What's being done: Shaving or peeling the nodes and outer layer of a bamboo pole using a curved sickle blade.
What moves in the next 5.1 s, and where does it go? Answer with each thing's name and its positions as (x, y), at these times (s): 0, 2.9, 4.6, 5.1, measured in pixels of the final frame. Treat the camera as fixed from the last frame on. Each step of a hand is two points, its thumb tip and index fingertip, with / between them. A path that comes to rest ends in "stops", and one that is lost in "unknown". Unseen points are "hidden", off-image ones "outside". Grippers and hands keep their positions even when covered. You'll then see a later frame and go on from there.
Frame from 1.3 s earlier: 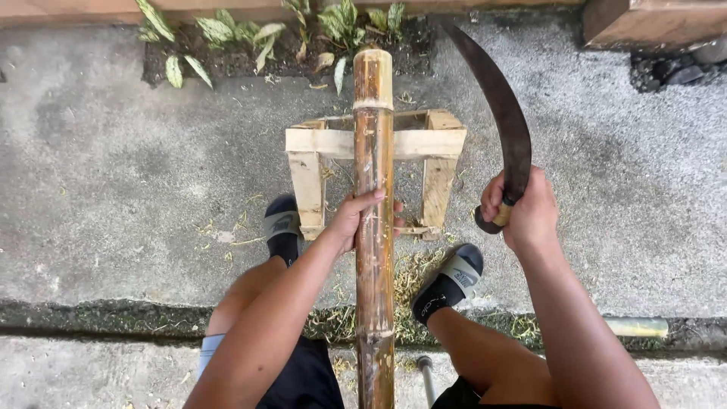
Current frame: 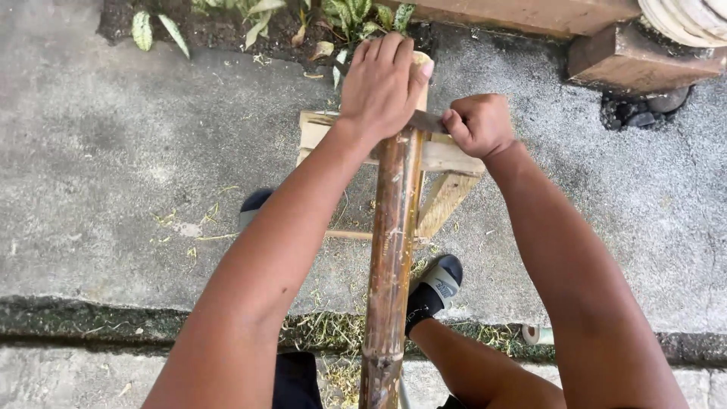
curved sickle blade: (423, 120) (431, 122) (423, 112) (428, 97)
left hand: (427, 63)/(407, 41) (435, 70)/(420, 68) (426, 61)/(409, 74) unknown
right hand: (445, 109)/(461, 124) (465, 110)/(474, 127) (457, 107)/(469, 125) (461, 93)/(471, 109)

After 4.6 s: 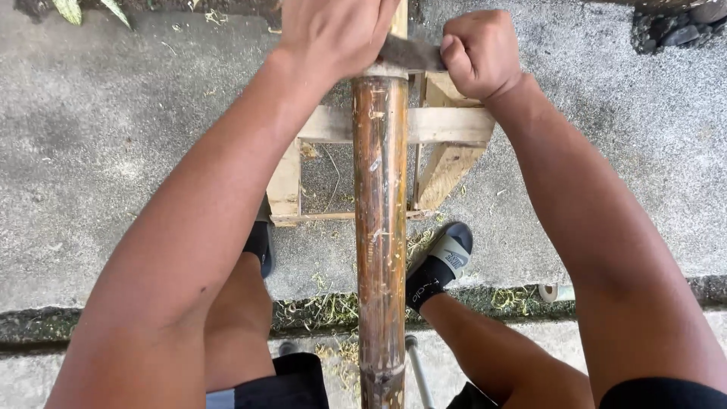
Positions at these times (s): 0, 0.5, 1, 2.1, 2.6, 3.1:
curved sickle blade: (403, 52) (410, 31) (416, 58) outside (409, 70) hidden
right hand: (445, 42)/(462, 63) (450, 22)/(464, 41) (470, 36)/(487, 62) outside (466, 49)/(483, 63) outside

